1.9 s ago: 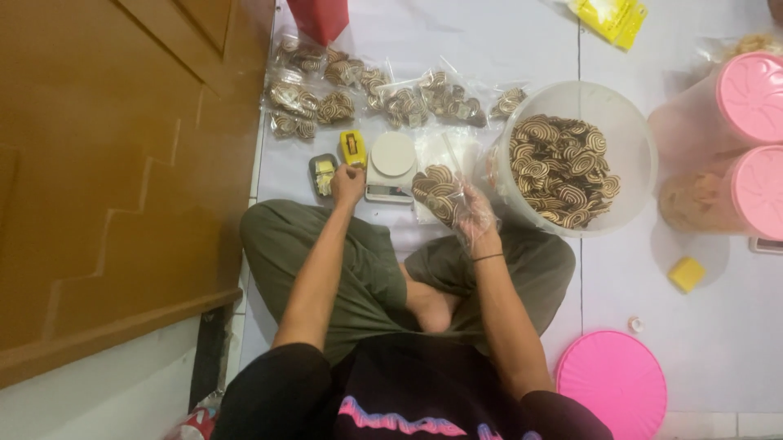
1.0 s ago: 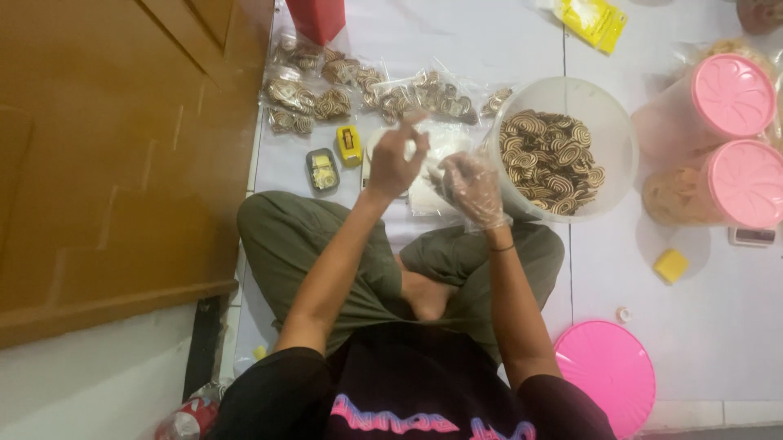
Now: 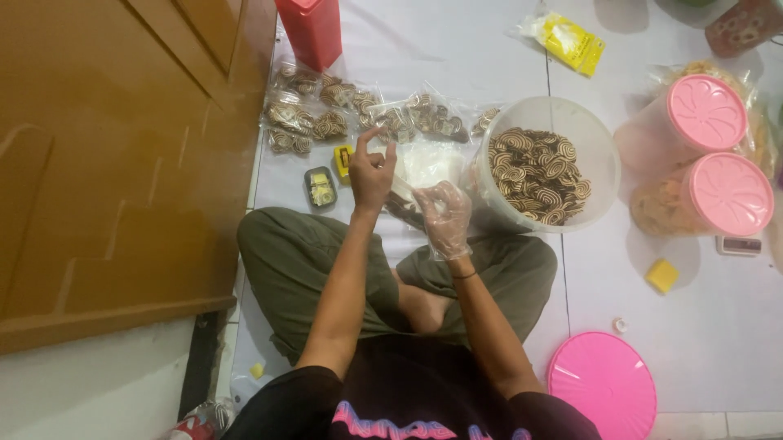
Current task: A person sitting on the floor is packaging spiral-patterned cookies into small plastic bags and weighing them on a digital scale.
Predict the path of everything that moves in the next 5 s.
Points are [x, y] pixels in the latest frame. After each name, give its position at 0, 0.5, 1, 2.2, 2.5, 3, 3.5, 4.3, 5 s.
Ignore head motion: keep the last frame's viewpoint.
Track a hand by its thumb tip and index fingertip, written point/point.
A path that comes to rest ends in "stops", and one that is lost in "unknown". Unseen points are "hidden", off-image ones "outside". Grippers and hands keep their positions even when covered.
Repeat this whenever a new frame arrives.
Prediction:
small clear bag of spiral cookies: [407, 204] [420, 205] [428, 187] [435, 181] [434, 187] [428, 197] [430, 191] [411, 196] [402, 199]
left hand: [391, 143]/[382, 128] [335, 148]/[323, 135] [421, 163]/[419, 160] [431, 159]/[431, 157] [432, 159]/[430, 158] [433, 163]/[424, 160] [432, 162]/[430, 163] [388, 148]/[390, 164] [409, 185]/[389, 146]
right hand: [412, 191]/[416, 195] [435, 181]/[441, 183] [446, 149]/[445, 153] [442, 152]/[440, 152] [435, 154]/[435, 155] [436, 165]/[438, 162] [433, 166]/[433, 168] [431, 166]/[434, 169] [414, 172]/[417, 176]

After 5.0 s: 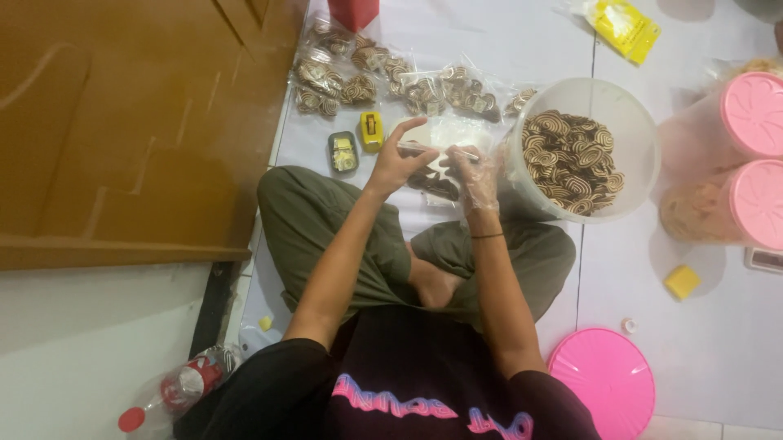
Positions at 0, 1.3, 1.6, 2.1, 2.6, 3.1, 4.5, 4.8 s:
small clear bag of spiral cookies: [432, 174] [294, 110] [285, 110] [282, 115] [283, 120] [285, 125] [290, 100] [286, 99]
small clear bag of spiral cookies: [316, 104] [316, 104] [316, 104] [316, 104] [316, 104] [316, 104] [322, 95] [329, 90]
small clear bag of spiral cookies: [358, 89] [358, 89] [358, 89] [358, 89] [348, 82] [348, 77] hidden hidden
small clear bag of spiral cookies: [371, 56] [371, 56] [371, 56] [371, 56] [371, 56] [371, 56] [371, 56] [370, 30]
left hand: [442, 159]/[426, 116] [294, 117]/[283, 121] [287, 118]/[268, 128] [283, 122]/[266, 132] [287, 121]/[272, 129] [296, 130]/[271, 141] [293, 106]/[279, 109] [294, 102]/[276, 111]
right hand: [449, 147]/[450, 151] [316, 124]/[319, 113] [312, 107]/[321, 96] [321, 77]/[327, 66] [337, 67]/[337, 59] [332, 74]/[330, 69] [339, 93]/[331, 87] [346, 68]/[342, 74]

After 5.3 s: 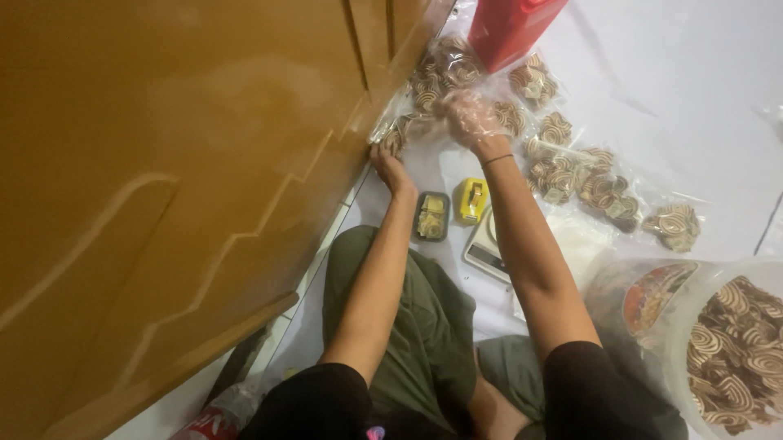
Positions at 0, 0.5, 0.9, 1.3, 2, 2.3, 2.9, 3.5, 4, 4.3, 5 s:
small clear bag of spiral cookies: [390, 136] [385, 131] [389, 131] [395, 120] [390, 123] [395, 121] [395, 126] [391, 109] [393, 114] stops
small clear bag of spiral cookies: [426, 125] [409, 129] [415, 132] [412, 117] [404, 125] [408, 124] [406, 134] [407, 116] [408, 130] stops
small clear bag of spiral cookies: [427, 93] [427, 93] [427, 93] [427, 93] [427, 93] [427, 93] [427, 93] [422, 98] [427, 101] [415, 128] [413, 133]
small clear bag of spiral cookies: [507, 119] [507, 119] [507, 119] [507, 119] [485, 116] [473, 134] [474, 132] stops
left hand: [382, 146]/[376, 141] [372, 136]/[371, 128] [409, 144]/[379, 134] [398, 146]/[385, 142] [400, 147]/[365, 138] [401, 136]/[371, 130] [402, 149]/[378, 143] [406, 130]/[401, 128] [401, 134]/[397, 138] [397, 130]/[386, 129] [395, 154]/[378, 146]
right hand: [451, 110]/[441, 114] [427, 100]/[417, 107] [421, 123]/[442, 88] [412, 143]/[418, 122] [477, 126]/[497, 85] [455, 143]/[467, 123] [474, 154]/[472, 119] [431, 124]/[427, 95] [436, 121]/[426, 90] [417, 142]/[416, 117] [428, 155]/[431, 136]

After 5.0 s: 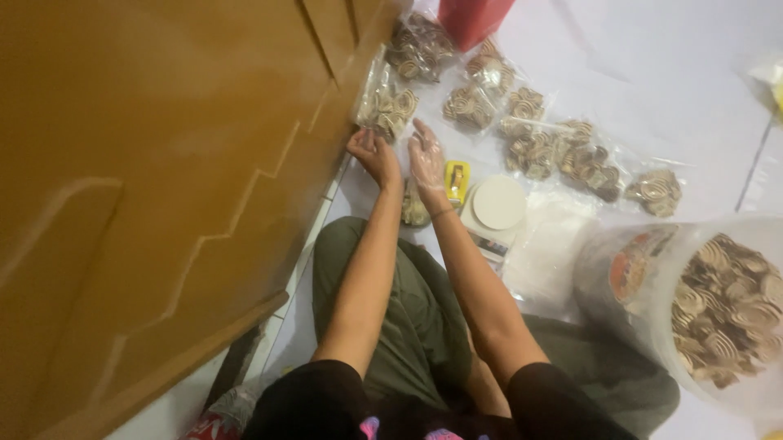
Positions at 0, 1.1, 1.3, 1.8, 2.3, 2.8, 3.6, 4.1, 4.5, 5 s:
small clear bag of spiral cookies: [376, 106] [390, 163] stops
small clear bag of spiral cookies: [387, 114] [405, 174] stops
empty clear plastic bag: [547, 242] [547, 242] [547, 242] [547, 242] [554, 259] [551, 250] [558, 279] [565, 286] [541, 281] [532, 281]
left hand: [380, 139]/[361, 132] [504, 280]/[515, 264] [502, 278]/[526, 255] [506, 282]/[533, 263] [524, 278]/[535, 253] [529, 273]/[536, 261] [549, 243]/[553, 240] [560, 278]/[565, 271] [548, 263]/[533, 258] [528, 256]/[512, 256]
right hand: [413, 140]/[415, 119] [513, 262]/[553, 243] [517, 253]/[533, 251] [526, 266]/[529, 267] [565, 285]/[563, 271] [531, 272]/[537, 259] [591, 280]/[599, 278] [584, 281]/[589, 275] [549, 287]/[565, 272] [556, 279]/[567, 289]

